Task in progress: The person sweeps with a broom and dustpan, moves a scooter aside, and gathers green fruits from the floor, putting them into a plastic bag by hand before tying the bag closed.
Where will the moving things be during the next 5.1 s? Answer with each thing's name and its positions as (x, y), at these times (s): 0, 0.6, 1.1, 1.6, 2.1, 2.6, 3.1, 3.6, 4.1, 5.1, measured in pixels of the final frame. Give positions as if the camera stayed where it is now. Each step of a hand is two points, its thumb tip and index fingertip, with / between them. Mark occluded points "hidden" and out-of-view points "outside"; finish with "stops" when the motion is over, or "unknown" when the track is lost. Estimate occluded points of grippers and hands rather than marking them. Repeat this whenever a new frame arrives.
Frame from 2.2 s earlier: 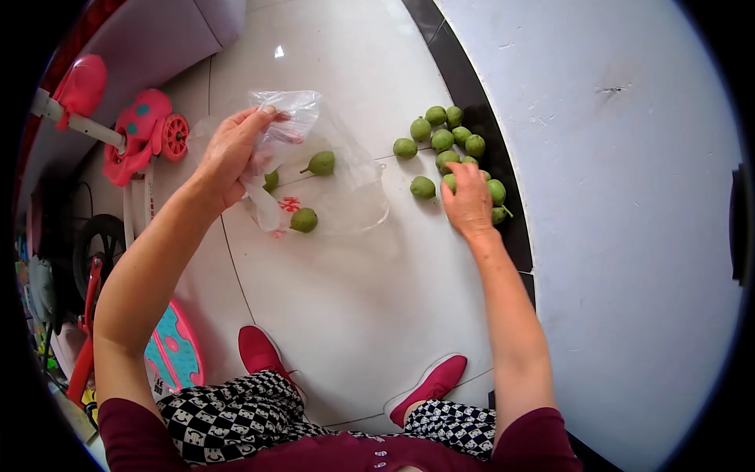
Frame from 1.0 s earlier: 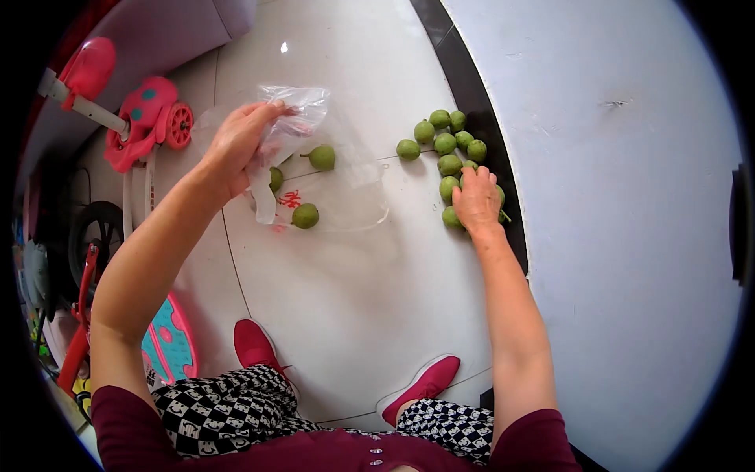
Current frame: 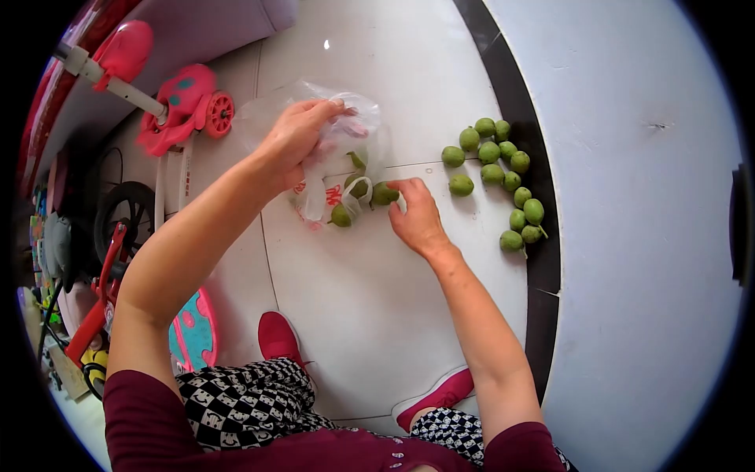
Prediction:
clear plastic bag with red print: (342, 159) (339, 161) (347, 160) (357, 166) (357, 169) (352, 168) (360, 170) (364, 168) (355, 172) (358, 163)
green fruit: (492, 228) (492, 228) (492, 228) (492, 228) (492, 228) (361, 203) hidden hidden hidden hidden
pair of green fruits: (382, 194) (418, 204) (348, 161) hidden hidden hidden hidden hidden hidden hidden
green fruit: (511, 241) (511, 241) (511, 241) (511, 241) (511, 241) (511, 241) (509, 236) (395, 178) (367, 225) (371, 220)
pair of green fruits: (524, 227) (524, 227) (524, 227) (524, 227) (524, 227) (524, 227) (524, 227) (524, 227) (499, 218) (361, 177)
left hand: (341, 104)/(352, 116) (329, 103)/(343, 114) (331, 91)/(344, 102) (334, 100)/(349, 111) (341, 100)/(356, 112) (337, 104)/(351, 114) stops
right hand: (400, 201)/(394, 183) (423, 225)/(425, 204) (398, 175)/(396, 162) (454, 202)/(464, 184) (395, 263)/(398, 247) (380, 237)/(384, 214) (509, 251)/(507, 240) (419, 204)/(429, 179) (493, 230)/(500, 209) (489, 178)/(496, 161)

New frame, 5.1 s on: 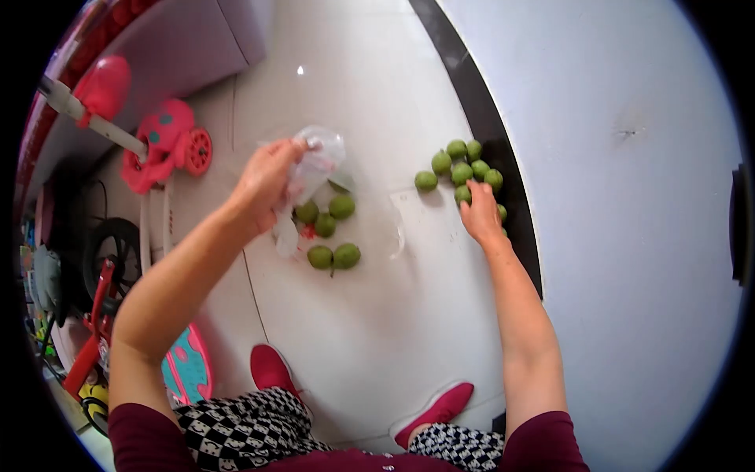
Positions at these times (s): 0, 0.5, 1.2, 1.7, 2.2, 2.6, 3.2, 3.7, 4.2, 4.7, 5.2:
clear plastic bag with red print: (330, 201) (330, 198) (326, 197) (318, 195) (244, 163) (303, 197) (304, 190) (316, 183) stops
pair of green fruits: (334, 215) (341, 185) (315, 195) (308, 212) hidden hidden hidden hidden hidden hidden hidden
green fruit: (462, 195) (429, 192) (412, 205) hidden hidden hidden hidden hidden hidden hidden hidden
left hand: (304, 144)/(318, 152) (295, 139)/(309, 146) (289, 136)/(304, 145) (277, 119)/(294, 127) (148, 66)/(167, 65) (243, 104)/(255, 108) (252, 103)/(269, 112) (264, 94)/(280, 102) (266, 99)/(280, 108) (263, 100)/(280, 109) (262, 105)/(279, 113)
right hand: (462, 200)/(469, 183) (426, 202)/(433, 173) (406, 193)/(411, 186) (387, 230)/(407, 214) (363, 177)/(351, 221) (437, 189)/(437, 191) (421, 175)/(425, 173) (455, 174)/(465, 163) (457, 200)/(472, 174) (436, 163)/(445, 147) (447, 178)/(457, 157)

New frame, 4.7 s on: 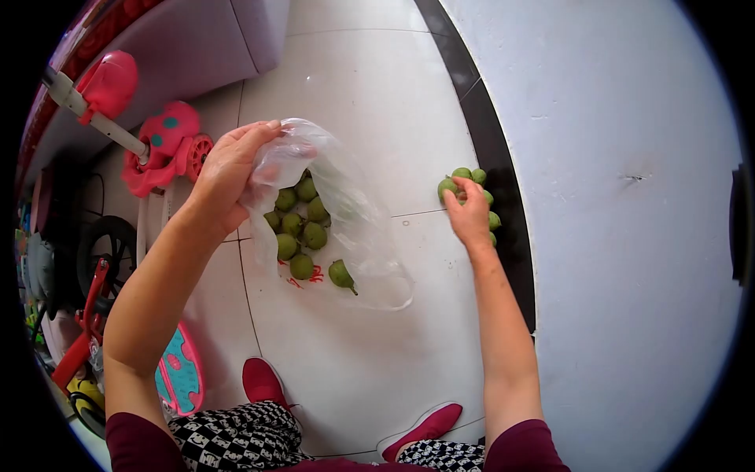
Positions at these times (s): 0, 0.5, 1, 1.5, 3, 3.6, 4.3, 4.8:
green fruit: (447, 189) (447, 189) (297, 218) hidden hidden hidden hidden hidden
pair of green fruits: (490, 252) (490, 252) (490, 252) (448, 199) (412, 245) hidden hidden hidden
right hand: (443, 193)/(453, 177) (450, 206)/(463, 185) (405, 180)/(411, 161) (442, 203)/(452, 184) (424, 249)/(419, 225) (481, 226)/(483, 216) (440, 187)/(443, 173) (472, 209)/(482, 191)

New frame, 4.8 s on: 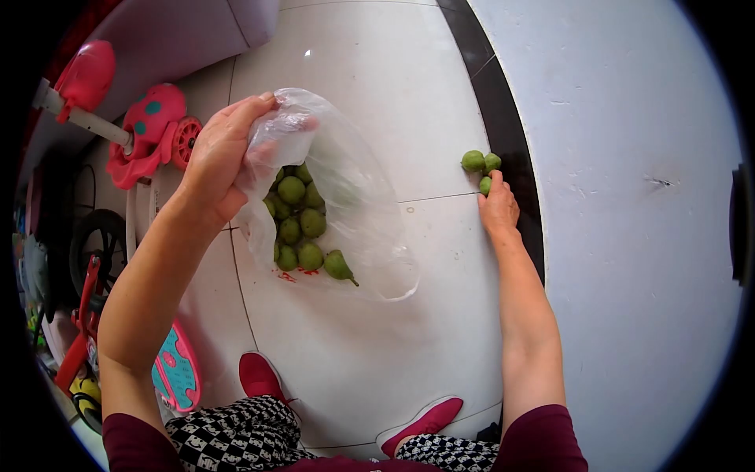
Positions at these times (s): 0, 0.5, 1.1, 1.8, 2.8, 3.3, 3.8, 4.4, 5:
clear plastic bag with red print: (324, 198) (310, 217) (311, 206) (310, 214) (363, 337) (453, 291) (472, 359) (423, 374) (418, 332)
pair of green fruits: (480, 173) (456, 207) hidden hidden hidden hidden hidden hidden hidden
small green fruit: (492, 163) (492, 163) (479, 161) (328, 228) hidden hidden hidden hidden hidden
left hand: (270, 95)/(293, 105) (267, 106)/(287, 115) (255, 107)/(274, 114) (260, 104)/(275, 115) (150, 109)/(154, 106) (439, 118)/(424, 106) (489, 269)/(592, 227) (593, 300)/(641, 251) (492, 254)/(494, 238)
right hand: (482, 197)/(493, 178) (486, 219)/(466, 202) (475, 163)/(483, 145) (384, 219)/(393, 179) unknown

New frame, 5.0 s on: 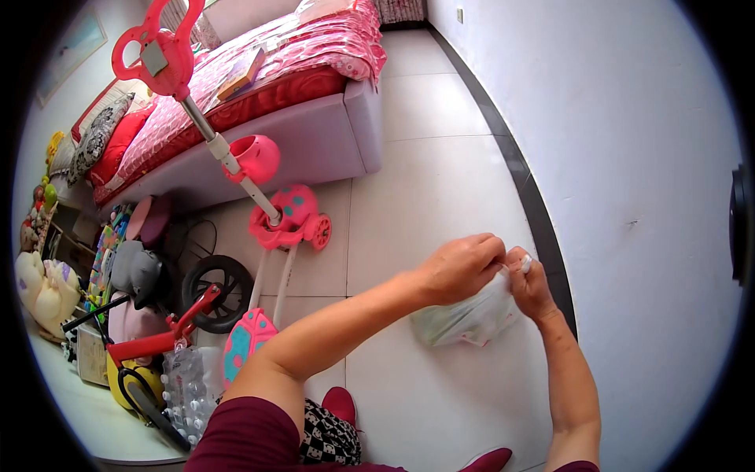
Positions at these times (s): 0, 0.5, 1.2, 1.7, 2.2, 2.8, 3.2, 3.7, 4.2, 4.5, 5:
clear plastic bag with red print: (470, 313) (479, 318) (470, 304) (470, 298) (501, 285) (476, 275) (450, 276) (390, 372) hidden outside outside
left hand: (496, 267)/(495, 260) (501, 288)/(499, 286) (475, 240)/(472, 253) (421, 257)/(412, 267) (451, 327)/(451, 315) (420, 379)/(443, 356) (418, 432)/(437, 410) (431, 471)/outside unknown
right hand: (511, 254)/(508, 269) (510, 289)/(515, 292) (499, 295)/(509, 300) (500, 328)/(506, 335) (462, 317)/(461, 325) (509, 278)/(505, 301) (495, 258)/(495, 282) (507, 390)/(525, 449) unknown

